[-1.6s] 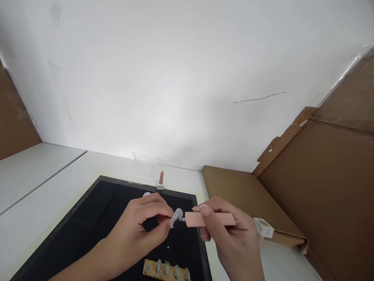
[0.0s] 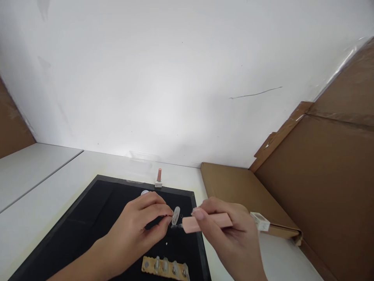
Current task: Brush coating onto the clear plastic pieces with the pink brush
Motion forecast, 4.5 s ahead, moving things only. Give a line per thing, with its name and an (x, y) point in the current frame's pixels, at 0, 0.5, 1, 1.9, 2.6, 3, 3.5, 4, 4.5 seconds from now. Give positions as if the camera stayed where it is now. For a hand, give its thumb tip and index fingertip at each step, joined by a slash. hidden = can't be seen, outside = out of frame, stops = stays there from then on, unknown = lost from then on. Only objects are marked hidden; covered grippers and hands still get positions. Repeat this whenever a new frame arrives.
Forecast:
pink-handled brush: (205, 222) (206, 209) (211, 212) (207, 220) (206, 222) (208, 222) (217, 218) stops
clear plastic nail tip on a small stand: (176, 216) (177, 219) (174, 220) (171, 214) (170, 209) (170, 208) (157, 204) (145, 231) (137, 231)
left hand: (165, 210)/(175, 218) (167, 212)/(176, 219) (164, 213)/(175, 220) (167, 215)/(169, 228) (169, 214)/(166, 226) (169, 215)/(168, 227) (157, 207)/(160, 214) (145, 229)/(146, 234) (135, 229)/(138, 230)
right hand: (193, 201)/(198, 230) (196, 192)/(197, 216) (201, 194)/(199, 212) (195, 210)/(190, 215) (194, 216)/(189, 218) (197, 215)/(190, 218) (204, 205)/(201, 219) (202, 202)/(200, 214) (204, 203)/(202, 216)

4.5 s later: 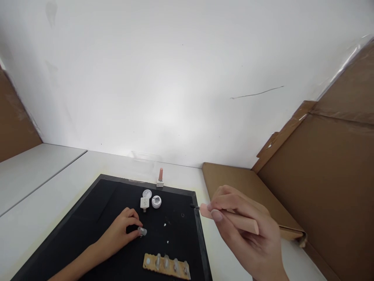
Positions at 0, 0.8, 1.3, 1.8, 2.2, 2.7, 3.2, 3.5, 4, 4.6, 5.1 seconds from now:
pink-handled brush: (226, 218) (227, 216) (227, 215) (226, 215) (226, 215) (223, 213) (204, 198) (204, 198) (176, 204) (170, 197) (149, 180)
white square coating bottle: (144, 204) (144, 202) (145, 203) (145, 203) (147, 204) (146, 201) (145, 202) (146, 202) (145, 202) (144, 200) (138, 194)
left hand: (141, 230)/(144, 231) (138, 206)/(145, 195) (141, 206)/(148, 199) (141, 206)/(147, 197) (142, 206)/(148, 201) (142, 203)/(147, 196) (141, 205)/(146, 196) (142, 205)/(147, 197) (142, 205)/(148, 195) (140, 202)/(145, 195) (135, 197)/(138, 189)
right hand: (212, 206)/(211, 218) (211, 202)/(211, 214) (212, 202)/(212, 215) (212, 202)/(211, 213) (213, 203)/(211, 215) (210, 201)/(209, 214) (195, 191)/(193, 200) (194, 191)/(193, 199) (168, 202)/(168, 209) (163, 195)/(163, 201) (141, 187)/(141, 181)

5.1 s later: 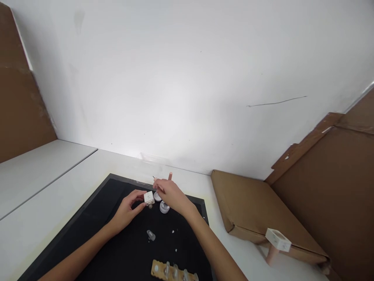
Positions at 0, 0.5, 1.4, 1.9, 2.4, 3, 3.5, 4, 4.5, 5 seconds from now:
pink-handled brush: (160, 186) hidden hidden (172, 197) (170, 207) (166, 214) (162, 219) (167, 217) (159, 223) (158, 223)
white square coating bottle: (149, 198) (143, 194) (145, 202) (147, 205) (148, 204) (150, 204) (149, 202) (143, 197) (143, 200) (143, 201)
left hand: (145, 202)/(149, 194) (138, 198)/(141, 190) (142, 204)/(146, 197) (143, 209)/(149, 200) (144, 207)/(149, 200) (145, 209)/(150, 199) (147, 205)/(149, 200) (140, 197)/(141, 195) (140, 201)/(139, 200) (140, 202)/(139, 200)

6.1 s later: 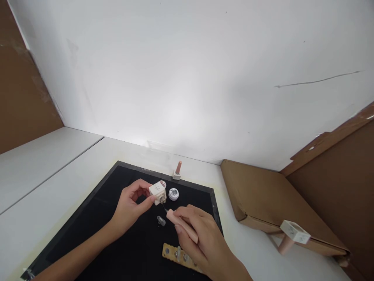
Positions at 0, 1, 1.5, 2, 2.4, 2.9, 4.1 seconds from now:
pink-handled brush: (181, 223) (198, 211) (183, 218) (181, 217) (184, 216) (197, 205) (200, 204)
left hand: (155, 194)/(153, 192) (157, 191)/(156, 188) (157, 194)/(155, 192) (156, 195)/(155, 193) (155, 194)/(154, 192) (155, 194)/(157, 186) (160, 198)/(165, 191)
right hand: (179, 222)/(171, 222) (194, 200)/(188, 206) (181, 217)/(173, 216) (179, 216)/(171, 216) (181, 211)/(174, 216) (192, 195)/(187, 200) (195, 196)/(191, 201)

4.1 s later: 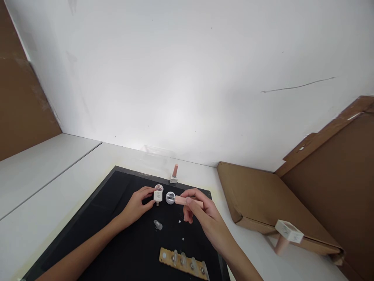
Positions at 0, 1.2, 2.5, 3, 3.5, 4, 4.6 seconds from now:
pink-handled brush: (188, 201) (184, 202) (200, 204) (224, 215) (307, 251) (346, 267) (295, 246)
clear plastic nail tip on a small stand: (158, 225) (158, 225) (158, 225) (163, 236) (199, 205) (223, 212) (215, 212)
left hand: (155, 200)/(160, 193) (152, 199)/(158, 191) (148, 225)/(154, 219) (162, 238)/(162, 238) (212, 221)/(204, 218) (232, 221)/(230, 223) (220, 214)/(222, 216)
right hand: (182, 194)/(180, 199) (180, 194)/(177, 199) (195, 197)/(191, 201) (220, 207)/(211, 208) (310, 242)/(273, 230) (345, 269)/(303, 250) (283, 237)/(268, 233)

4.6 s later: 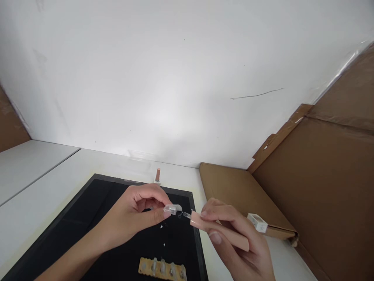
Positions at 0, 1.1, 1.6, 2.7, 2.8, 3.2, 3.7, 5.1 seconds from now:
pink-handled brush: (217, 229) (225, 230) (212, 233) (225, 243) (216, 241) (220, 241) (223, 241) (222, 245)
left hand: (171, 210)/(172, 212) (166, 204)/(171, 212) (167, 205)/(178, 211) (163, 203)/(175, 207) (166, 204)/(176, 209) (167, 205)/(174, 212) (170, 210)/(176, 214) (170, 209)/(176, 213)
right hand: (210, 224)/(201, 221) (211, 219)/(207, 223) (203, 226)/(196, 224) (211, 233)/(205, 228) (207, 235)/(200, 231) (207, 232)/(200, 225) (209, 228)/(203, 224) (210, 226)/(206, 236)

